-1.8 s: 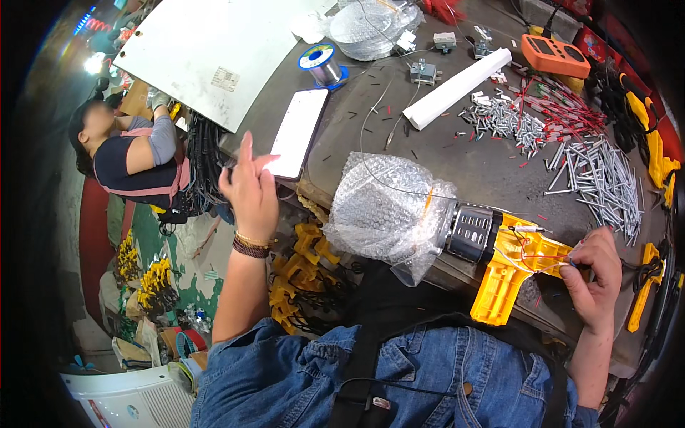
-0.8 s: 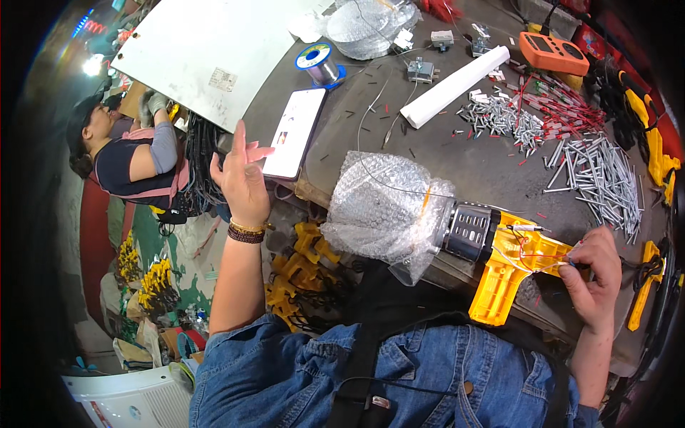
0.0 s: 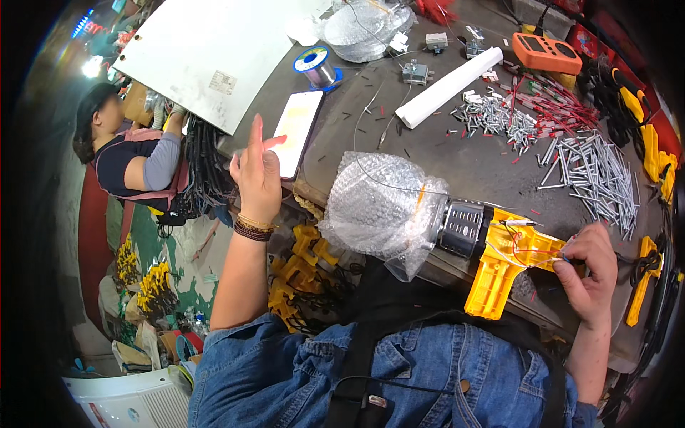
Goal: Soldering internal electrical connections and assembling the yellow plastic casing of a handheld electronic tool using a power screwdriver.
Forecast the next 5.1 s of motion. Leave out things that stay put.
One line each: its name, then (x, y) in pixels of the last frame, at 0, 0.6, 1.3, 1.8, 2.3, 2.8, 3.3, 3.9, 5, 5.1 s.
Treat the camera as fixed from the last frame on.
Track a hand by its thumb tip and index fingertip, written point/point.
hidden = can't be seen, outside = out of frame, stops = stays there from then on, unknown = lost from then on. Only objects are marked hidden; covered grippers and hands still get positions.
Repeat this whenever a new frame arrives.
yellow tool casing with bubble-wrapped head: (454, 227) (461, 223) (449, 224) (448, 224) (438, 221) (464, 236) (454, 233) (460, 229) stops
metal thermostat switch: (397, 45) (397, 45) (397, 45) (397, 45) (397, 45) (397, 45) (394, 41) outside hidden hidden
metal thermostat switch: (414, 73) (414, 73) (414, 73) (414, 73) (414, 73) (414, 73) (405, 69) (395, 66) (380, 103) (380, 103)
left hand: (276, 152)/(254, 117) (495, 271)/(512, 262) (506, 270)/(508, 263) (503, 273)/(506, 258) (504, 263)/(510, 244) (453, 264)/(487, 206) (415, 95)/(420, 70) outside (443, 307)/(454, 297) (447, 312)/(457, 304)
right hand: (554, 266)/(568, 256) (549, 269)/(558, 258) (544, 269)/(554, 257) (544, 261)/(553, 252) (565, 299)/(569, 292) (495, 281)/(492, 258) (499, 318)/(491, 296) (522, 324)/(524, 312) (528, 339)/(522, 315) (508, 353)/(497, 336)

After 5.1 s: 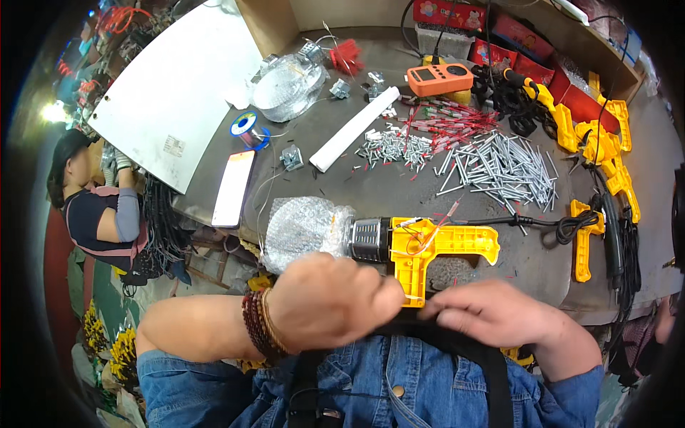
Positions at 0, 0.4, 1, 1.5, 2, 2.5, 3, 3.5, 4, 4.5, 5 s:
yellow tool casing with bubble-wrapped head: (370, 240) (370, 240) (373, 244) (374, 244) (374, 244) (375, 237) (386, 235) (386, 233) (384, 223) (356, 230) (350, 224)
metal thermostat switch: hidden hidden hidden hidden hidden hidden hidden hidden (475, 259) (466, 246) (420, 265)
left hand: (373, 304)/(377, 294) (361, 269)/(369, 227) (364, 273)/(365, 220) (366, 275)/(365, 216) (366, 274)/(364, 214) (366, 270)/(382, 232) (367, 265)/(383, 239) (372, 265)/(381, 243) (400, 276)/(423, 251) (420, 272)/(418, 267) (425, 272)/(416, 263)
right hand: (441, 328)/(426, 316) (499, 289)/(473, 263) (466, 284)/(448, 259) (463, 284)/(441, 268) (452, 291)/(432, 267) (436, 282)/(421, 254) (431, 266)/(424, 254) (433, 270)/(419, 246) (479, 279)/(483, 250) (480, 247)/(483, 223) (432, 264)/(437, 240)

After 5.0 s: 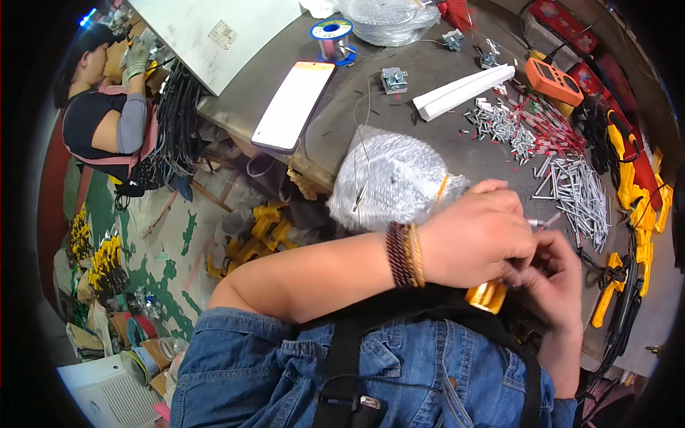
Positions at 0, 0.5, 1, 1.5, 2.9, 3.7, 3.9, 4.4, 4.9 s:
yellow tool casing with bubble-wrapped head: (449, 198) (454, 213) (461, 214) (468, 218) (472, 213) stops
black and yellow soldering iron: (624, 127) (624, 127) (624, 127) (624, 127) (624, 127) (645, 188) (606, 227) (578, 224) (590, 228)
thin solder wire: (364, 134) (364, 134) (364, 134) (364, 134) (364, 134) (364, 129) (377, 123) (432, 132) (314, 126)
left hand: (512, 279)/(512, 268) (516, 268)/(520, 262) (508, 277)/(515, 273) (252, 163)/(245, 121) (398, 255)/(409, 259) (342, 277)/(359, 273) (347, 273)/(368, 269) (440, 270)/(460, 260) (342, 297)/(367, 283)
right hand: (514, 270)/(521, 246) (518, 289)/(527, 243) (512, 290)/(517, 264) (510, 287)/(522, 251) (585, 243)/(596, 214) (668, 214)/(664, 194) (636, 215)/(624, 204) (613, 215)/(601, 204) (619, 221)/(608, 204)

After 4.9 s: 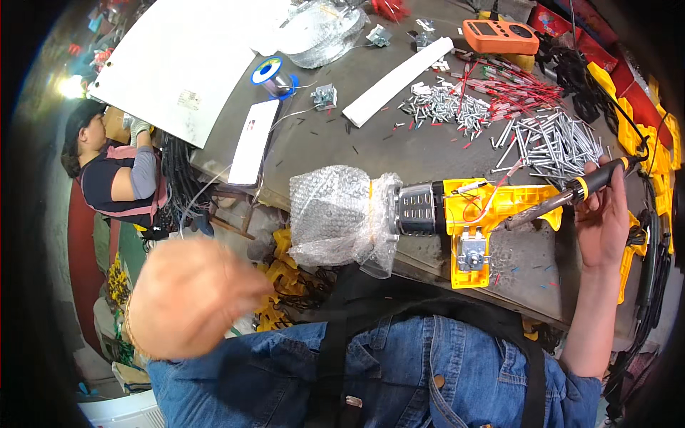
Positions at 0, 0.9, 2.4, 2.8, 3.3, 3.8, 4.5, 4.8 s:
black and yellow soldering iron: (580, 188) (570, 190) (558, 192) stops
thin solder wire: (214, 182) (297, 147) (307, 147) (306, 147) (314, 146) stops
left hand: (259, 297)/(271, 286) (445, 222)/(465, 198) (439, 220)/(456, 211) (442, 224)/(461, 213) (472, 198)/(473, 190) (461, 209)/(466, 197) (461, 198)/(456, 189) (461, 199)/(460, 187)

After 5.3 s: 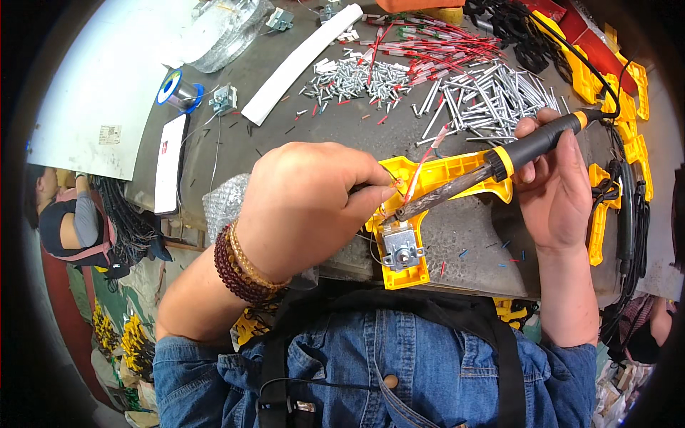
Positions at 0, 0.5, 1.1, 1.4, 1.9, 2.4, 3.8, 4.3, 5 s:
black and yellow soldering iron: (501, 163) (500, 163) (505, 165) (505, 165) (524, 157) (516, 154) stops
left hand: (377, 194)/(374, 180) (371, 199)/(374, 187) (371, 201)/(372, 189) (371, 205)/(373, 190) (368, 206)/(374, 190) stops
right hand: (574, 134)/(541, 111) (572, 135)/(541, 111) (580, 138)/(549, 111) (581, 137)/(549, 111) (590, 133)/(561, 110) (577, 126)/(549, 110) stops

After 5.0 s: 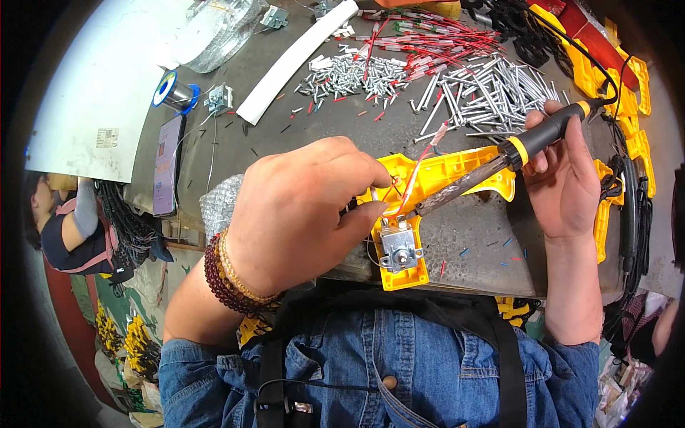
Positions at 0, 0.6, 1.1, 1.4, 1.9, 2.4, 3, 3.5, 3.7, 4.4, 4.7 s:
black and yellow soldering iron: (515, 152) (515, 152) (514, 151) (513, 151) (509, 148) (509, 150) (509, 149) (505, 148) stops
thin solder wire: (213, 157) (213, 157) (213, 157) (213, 155) (207, 161) (213, 156) (215, 154) (216, 153) (171, 168) stops
black power cord: (610, 187) (610, 187) (610, 187) (610, 187) (610, 187) (610, 187) (610, 187) (610, 187) (610, 187) (616, 203) (614, 205)
left hand: (365, 209)/(372, 184) (363, 208)/(372, 184) (364, 209)/(370, 184) (320, 243)/(320, 226) (341, 211)/(347, 205) (359, 220)/(366, 210) (367, 221)/(375, 210) (366, 207)/(379, 192) (338, 109)/(346, 92) (418, 153)/(413, 144) (388, 155)/(394, 136)

